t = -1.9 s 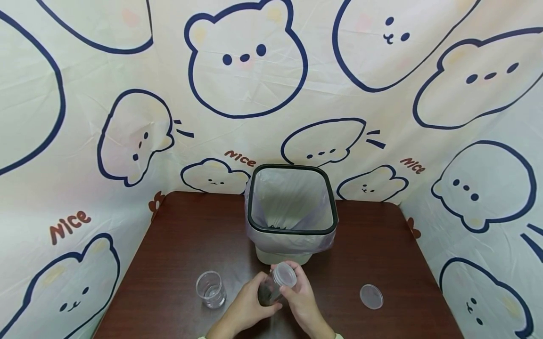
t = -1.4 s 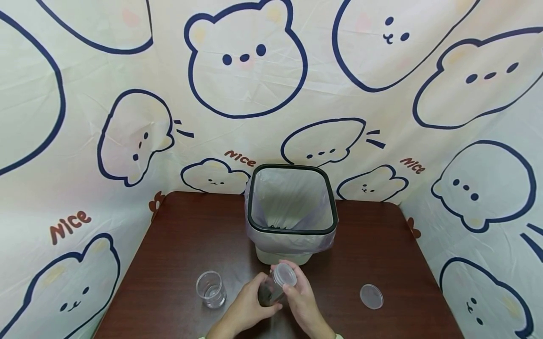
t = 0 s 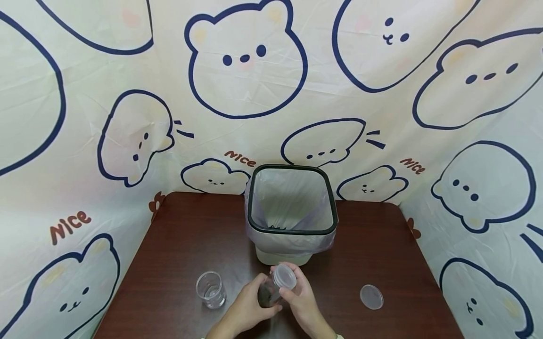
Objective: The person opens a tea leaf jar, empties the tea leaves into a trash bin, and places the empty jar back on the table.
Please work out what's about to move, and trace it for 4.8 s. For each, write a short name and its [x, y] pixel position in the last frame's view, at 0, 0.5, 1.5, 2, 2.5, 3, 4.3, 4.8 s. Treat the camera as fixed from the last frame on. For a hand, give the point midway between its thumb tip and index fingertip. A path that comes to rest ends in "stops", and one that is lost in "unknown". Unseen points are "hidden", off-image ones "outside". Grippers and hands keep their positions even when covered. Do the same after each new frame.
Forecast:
translucent screw-on jar lid: [284, 277] [285, 277] [285, 276] [286, 276] [286, 275] [288, 273] [309, 270] [317, 269]
right hand: [273, 276] [274, 275] [273, 275] [274, 275] [275, 274] [277, 272] [300, 270] [308, 266]

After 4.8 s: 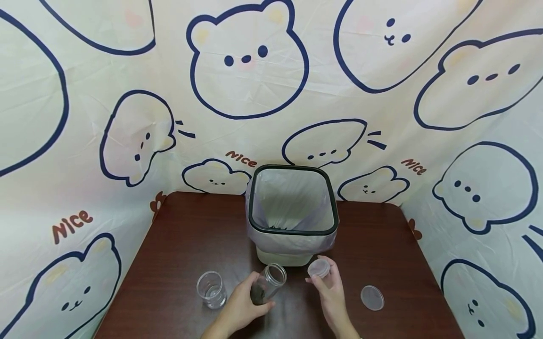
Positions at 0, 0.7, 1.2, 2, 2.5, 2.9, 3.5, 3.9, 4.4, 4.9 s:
translucent screw-on jar lid: [318, 269] [328, 268] [330, 268] [334, 282] [336, 289] stops
right hand: [309, 266] [322, 265] [321, 269] [327, 281] [329, 289] [329, 291] [329, 291] [329, 291] [329, 290] [330, 286]

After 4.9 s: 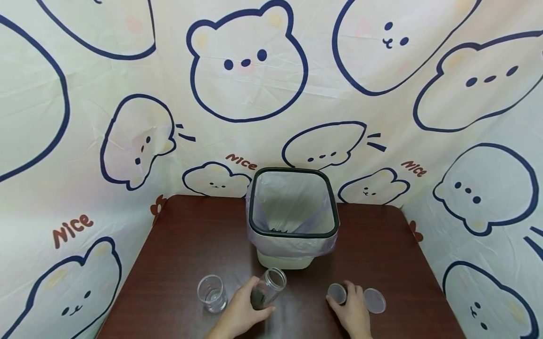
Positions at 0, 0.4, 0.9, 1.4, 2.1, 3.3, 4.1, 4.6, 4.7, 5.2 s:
clear tea leaf jar: [268, 289] [268, 289] [268, 289] [267, 289] [268, 290] [267, 290] [264, 286] [258, 282] [257, 281] [249, 274]
left hand: [266, 298] [266, 298] [266, 298] [266, 299] [266, 299] [266, 299] [264, 292] [258, 289] [257, 289] [248, 283]
right hand: [332, 289] [337, 275] [346, 265] [350, 252] [347, 237] [332, 221] stops

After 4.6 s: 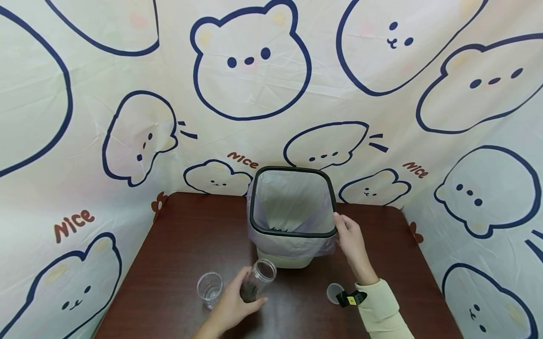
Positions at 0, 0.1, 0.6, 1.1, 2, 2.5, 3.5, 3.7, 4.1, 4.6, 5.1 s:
clear tea leaf jar: [258, 281] [257, 280] [249, 272] [236, 262] [227, 232] [229, 224] [239, 203] [240, 199] [247, 194] [251, 189] [255, 187]
left hand: [258, 287] [257, 287] [248, 282] [236, 269] [223, 239] [223, 231] [230, 210] [230, 205] [237, 201] [240, 194] [243, 189]

